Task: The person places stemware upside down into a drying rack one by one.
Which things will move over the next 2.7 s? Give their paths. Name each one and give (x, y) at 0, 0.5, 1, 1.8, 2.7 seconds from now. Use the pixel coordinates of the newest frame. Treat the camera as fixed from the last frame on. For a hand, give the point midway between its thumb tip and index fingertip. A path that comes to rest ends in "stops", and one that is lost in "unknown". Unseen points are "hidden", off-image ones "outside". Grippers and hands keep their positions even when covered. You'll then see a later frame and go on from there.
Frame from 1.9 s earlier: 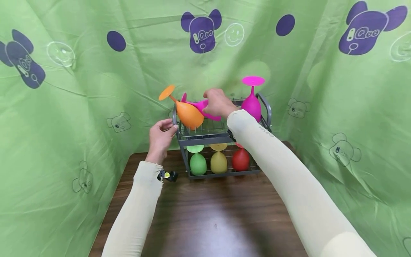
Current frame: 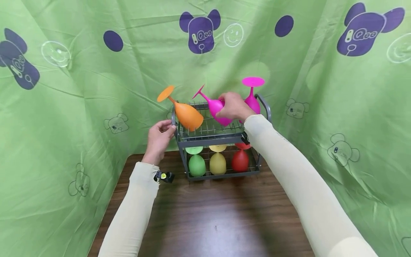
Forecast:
orange plastic wine glass: (186, 114) (186, 114) (186, 114) (189, 115) (200, 115)
left hand: (172, 123) (172, 123) (171, 122) (177, 104) (191, 107)
right hand: (217, 107) (223, 104) (223, 108) (262, 106) (270, 122)

